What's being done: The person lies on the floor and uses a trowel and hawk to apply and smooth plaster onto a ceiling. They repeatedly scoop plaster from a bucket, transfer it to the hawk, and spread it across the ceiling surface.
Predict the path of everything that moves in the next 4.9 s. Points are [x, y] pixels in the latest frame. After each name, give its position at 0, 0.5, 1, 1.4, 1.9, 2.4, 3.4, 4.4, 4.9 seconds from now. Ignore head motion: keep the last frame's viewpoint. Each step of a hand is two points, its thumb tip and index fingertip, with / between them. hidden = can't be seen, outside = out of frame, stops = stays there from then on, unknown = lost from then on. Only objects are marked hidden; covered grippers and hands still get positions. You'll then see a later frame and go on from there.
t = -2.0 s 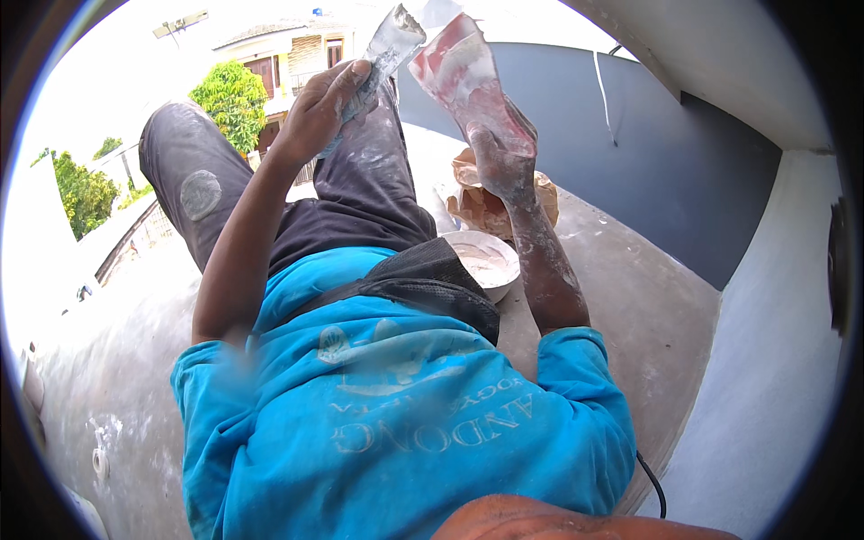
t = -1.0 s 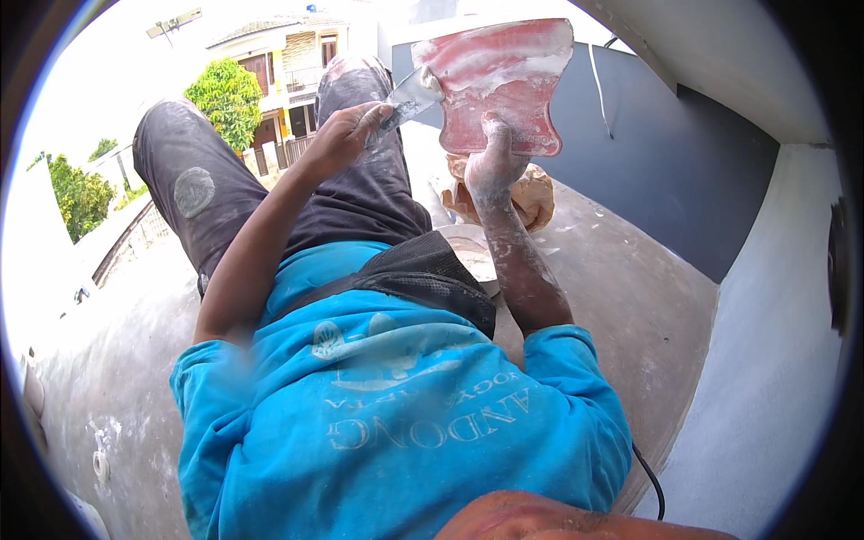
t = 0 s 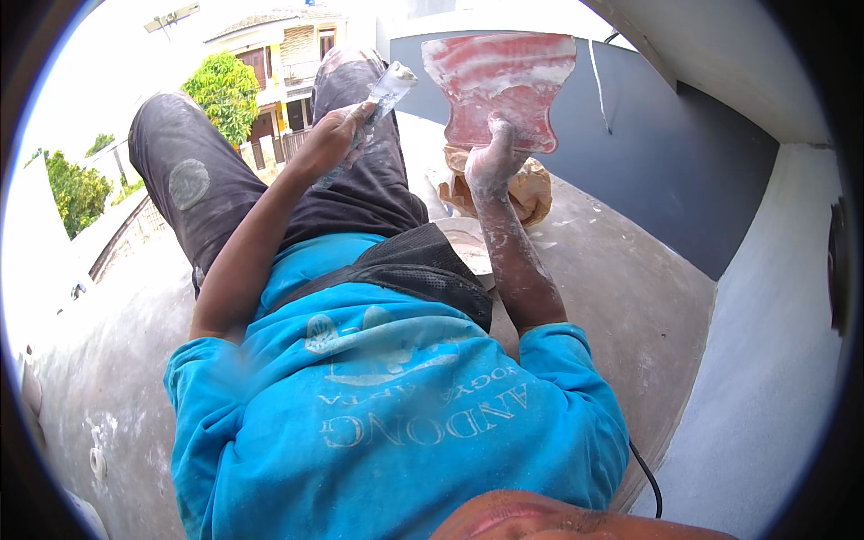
red plastic plaster spreader: [499, 86] [414, 101] [450, 95] [374, 109] [385, 100] [697, 179] hidden hidden hidden
metal putty knife: [383, 97] [358, 73] [365, 80] [323, 80] [323, 87] [272, 135] stops
left hand: [367, 104]/[374, 128] [348, 99]/[349, 67] [334, 99]/[341, 74] [329, 106]/[331, 83] [347, 122]/[356, 105] [258, 107]/[268, 118] stops
right hand: [485, 120]/[492, 114] [462, 114]/[442, 91] [495, 121]/[478, 88] [423, 119]/[394, 99] [450, 109]/[415, 84] [673, 204]/[695, 202] unknown

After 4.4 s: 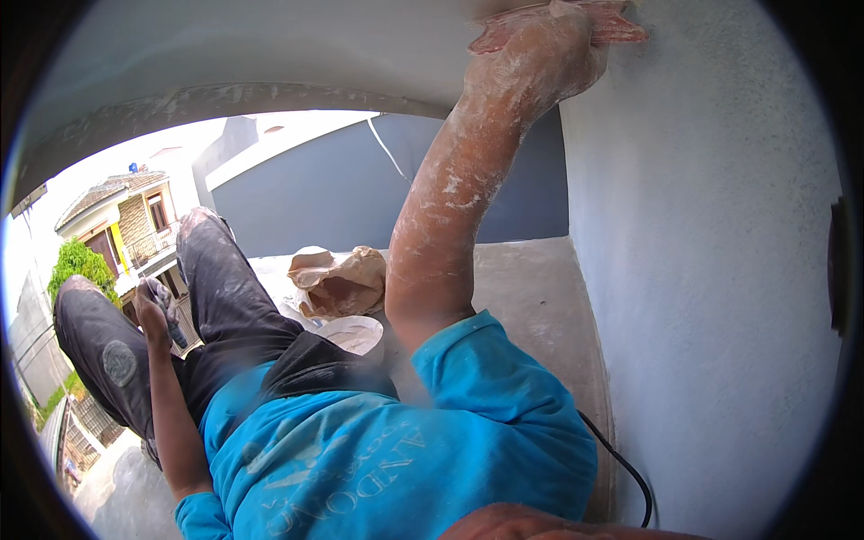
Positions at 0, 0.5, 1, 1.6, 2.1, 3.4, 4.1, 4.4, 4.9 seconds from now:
red plastic plaster spreader: [556, 24] [537, 58] [567, 19] [554, 50] [558, 78] [264, 214] [256, 238] [250, 248] [74, 284]
metal putty knife: [159, 300] [160, 299] [160, 297] [162, 297] [163, 284] [280, 263] [328, 306] [338, 251] [282, 279]
round plaster bowl: [348, 340] [348, 340] [348, 340] [348, 340] [348, 340] [348, 340] [348, 340] [363, 301] [203, 282]
left hand: [139, 277]/[157, 288] [141, 278]/[156, 288] [139, 278]/[156, 290] [141, 275]/[157, 286] [150, 275]/[163, 281] [266, 218]/[272, 218] [234, 245]/[237, 240] [233, 249]/[232, 245] [94, 278]/[96, 297]
right hand: outside [541, 54]/[569, 54] [585, 22]/[611, 18] [567, 40]/[574, 45] [536, 105]/[593, 87] [284, 260]/[278, 258] [350, 311]/[347, 304] [360, 268]/[360, 262] [220, 226]/[224, 228]

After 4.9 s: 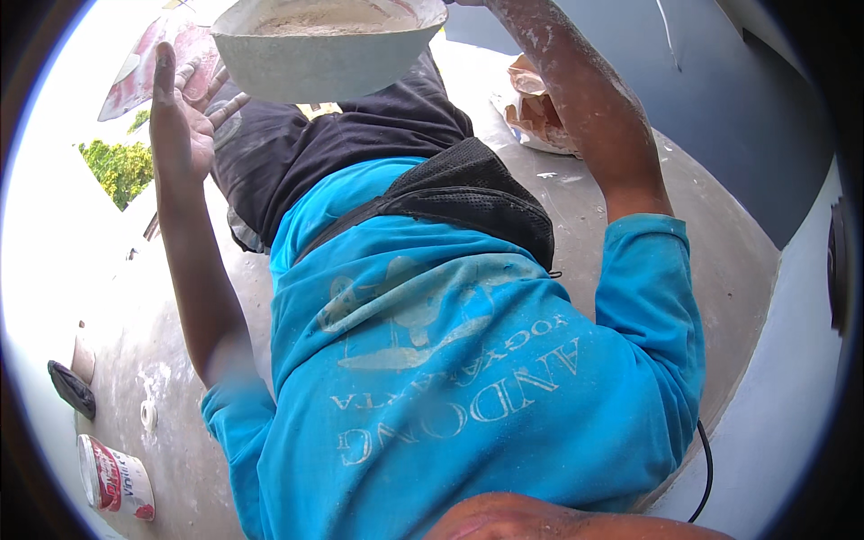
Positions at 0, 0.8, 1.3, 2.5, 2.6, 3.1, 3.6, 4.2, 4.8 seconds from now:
red plastic plaster spreader: [151, 65] [86, 237] [93, 246] [89, 244] [90, 244] [86, 245] [84, 249] [87, 247] [83, 240]
metal putty knife: [472, 68] [195, 151] [174, 193] [200, 211] [202, 213] [193, 181] [189, 127] [257, 172] [222, 188]
round plaster bowl: [328, 40] [171, 181] [176, 182] [169, 194] [168, 194] [170, 196] [165, 204] [166, 205] [160, 212]
left hand: [166, 53]/[195, 65] [138, 218]/[130, 204] [157, 210]/[143, 213] [152, 212]/[118, 205] [152, 212]/[118, 205] [154, 206]/[116, 204] [156, 209]/[116, 202] [146, 198]/[116, 206] unknown
right hand: outside [228, 122]/[230, 114] [203, 167]/[199, 163] [223, 196]/[209, 194] [223, 185]/[208, 182] [226, 157]/[233, 148] [224, 85]/[233, 82] [291, 168]/[282, 163] [248, 180]/[247, 168]

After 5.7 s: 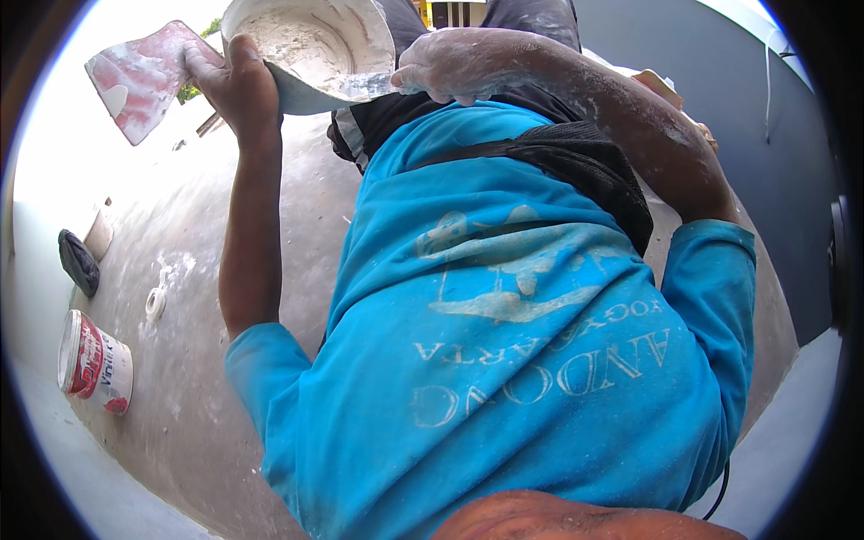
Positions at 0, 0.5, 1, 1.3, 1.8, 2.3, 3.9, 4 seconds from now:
red plastic plaster spreader: [146, 78] [126, 115] [161, 166] [197, 190] [172, 167] [236, 107] [249, 56] [249, 51]
metal putty knife: [371, 86] [352, 124] [331, 104] [322, 98] [325, 75] [273, 93] [197, 28] [198, 26]
round plaster bowl: [308, 49] [281, 68] [271, 129] [285, 181] [276, 194] stops
left hand: [243, 37]/[190, 52] [224, 66]/[171, 76] [207, 133]/[205, 131] [231, 170]/[240, 173] [211, 152]/[211, 162] [263, 81]/[289, 100] [195, 63]/[189, 53] [200, 63]/[193, 49]
right hand: [404, 76]/[414, 88] [354, 99]/[362, 133] [329, 89]/[337, 125] [330, 87]/[340, 115] [334, 72]/[341, 102] [277, 116]/[279, 121] [277, 39]/[271, 38] [277, 36]/[272, 30]

